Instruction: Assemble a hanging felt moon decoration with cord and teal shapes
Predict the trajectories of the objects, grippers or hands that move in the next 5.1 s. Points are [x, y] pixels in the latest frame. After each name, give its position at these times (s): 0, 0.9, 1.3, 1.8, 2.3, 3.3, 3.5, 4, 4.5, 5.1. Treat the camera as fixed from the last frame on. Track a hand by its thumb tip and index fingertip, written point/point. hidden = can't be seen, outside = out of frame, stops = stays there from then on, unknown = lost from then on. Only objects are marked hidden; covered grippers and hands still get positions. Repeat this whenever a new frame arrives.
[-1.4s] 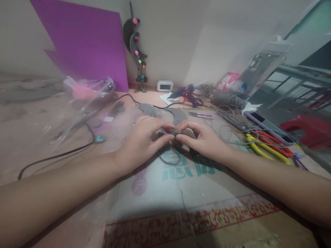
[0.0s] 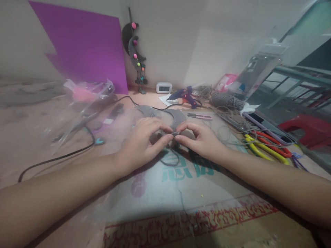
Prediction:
left hand: [171, 136]/[170, 135] [165, 126]/[168, 131] [169, 135]/[168, 139] [166, 127]/[170, 128] [167, 132]/[167, 134] [167, 132]/[166, 134] [168, 132]/[166, 135] [171, 136]/[168, 142] [169, 134]/[167, 137] [171, 138]/[171, 133]
right hand: [174, 137]/[177, 137] [174, 137]/[177, 137] [174, 138]/[176, 139] [174, 136]/[177, 136] [173, 139]/[169, 128] [171, 144]/[168, 139] [170, 144]/[170, 142] [184, 124]/[174, 118] [174, 139]/[173, 135] [175, 138]/[178, 139]

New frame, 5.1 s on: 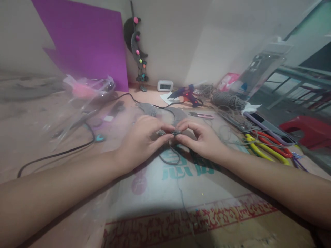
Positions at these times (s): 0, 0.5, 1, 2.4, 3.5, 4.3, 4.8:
teal heart and flower cord pendant: [175, 135] [175, 131] [176, 135] [177, 133] [182, 125] [181, 126] [189, 119]
left hand: [173, 137]/[172, 131] [174, 137]/[174, 128] [172, 135]/[171, 134] [173, 135]/[172, 135] [177, 142]/[176, 136] [176, 142]/[179, 139] [175, 136]/[176, 132]
right hand: [176, 137]/[179, 138] [177, 135]/[179, 136] [175, 137]/[178, 138] [181, 132]/[174, 130] [183, 115]/[186, 120] [185, 118]/[187, 120] [193, 108]/[196, 115]

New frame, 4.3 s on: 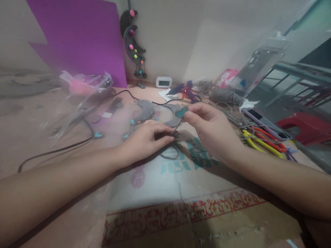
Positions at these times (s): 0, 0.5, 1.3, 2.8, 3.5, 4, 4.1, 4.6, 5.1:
teal heart and flower cord pendant: [179, 122] [186, 114] [173, 128] [182, 117] [178, 123] [179, 122] [182, 117] [183, 118] [172, 135]
left hand: [174, 138]/[177, 135] [173, 132]/[175, 128] [170, 121]/[167, 125] [178, 139]/[175, 121] [173, 133]/[174, 133] [171, 129]/[175, 123] [169, 125]/[173, 119] [149, 99]/[151, 99] [141, 120]/[137, 122]
right hand: [182, 113]/[185, 115] [191, 103]/[194, 110] [177, 121]/[179, 123] [189, 107]/[193, 110] [184, 113]/[189, 116] [186, 111]/[190, 113] [190, 107]/[193, 109] [191, 107]/[193, 110] [179, 124]/[181, 126]

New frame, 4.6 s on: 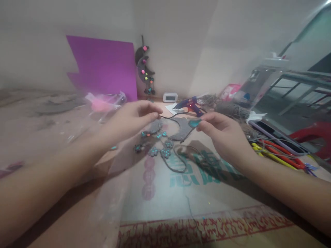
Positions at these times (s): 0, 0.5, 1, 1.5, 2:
teal heart and flower cord pendant: [189, 133] [179, 148] [179, 146] [181, 146] [179, 149]
left hand: [159, 116]/[160, 115] [150, 133]/[147, 135] [156, 139]/[153, 139] [161, 136]/[157, 140] [159, 132]/[161, 130]
right hand: [196, 123]/[198, 126] [186, 138]/[188, 140] [185, 136]/[189, 140] [184, 136]/[188, 138] [181, 139]/[185, 142]

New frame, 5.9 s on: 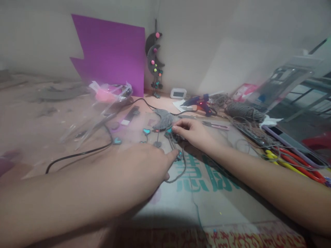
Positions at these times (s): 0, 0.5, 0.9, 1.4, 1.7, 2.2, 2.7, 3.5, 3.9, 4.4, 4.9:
teal heart and flower cord pendant: [172, 139] [171, 141] [174, 137] [200, 151] [190, 159] [182, 143] [167, 142] [141, 141] stops
teal and grey felt heart: [117, 141] [117, 141] [117, 141] [117, 141] [117, 141] [117, 141] [117, 141] [117, 141] [117, 141] [137, 136] [160, 129]
right hand: [172, 128]/[173, 132] [169, 130]/[169, 134] [176, 122]/[177, 127] [203, 136]/[203, 140] [190, 144]/[193, 148] [185, 129]/[187, 136] [193, 130]/[193, 138] [185, 137]/[186, 143] [186, 136]/[187, 141] [186, 137]/[186, 141] [187, 134]/[188, 139]

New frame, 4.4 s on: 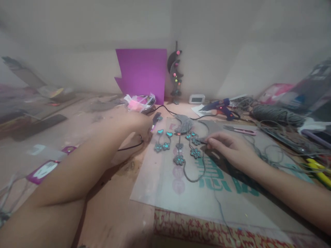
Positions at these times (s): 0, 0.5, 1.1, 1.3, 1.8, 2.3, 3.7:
teal and grey felt heart: [162, 137] [183, 132] [163, 114] [170, 109] [206, 140] [211, 135] [238, 156]
length of grey cord: [194, 181] [194, 181] [194, 181] [194, 181] [194, 181] [194, 181] [226, 163]
left hand: [147, 141]/[144, 138] [180, 128]/[183, 132] [162, 112]/[161, 115] [168, 108]/[168, 110] [189, 125]/[190, 122] [158, 121]/[160, 122] [189, 145]/[186, 150]
right hand: [206, 139]/[207, 144] [208, 137]/[209, 141] [208, 141]/[204, 142] [209, 141]/[204, 141] [209, 141]/[208, 145] [211, 136]/[214, 141] [240, 158]/[249, 163]

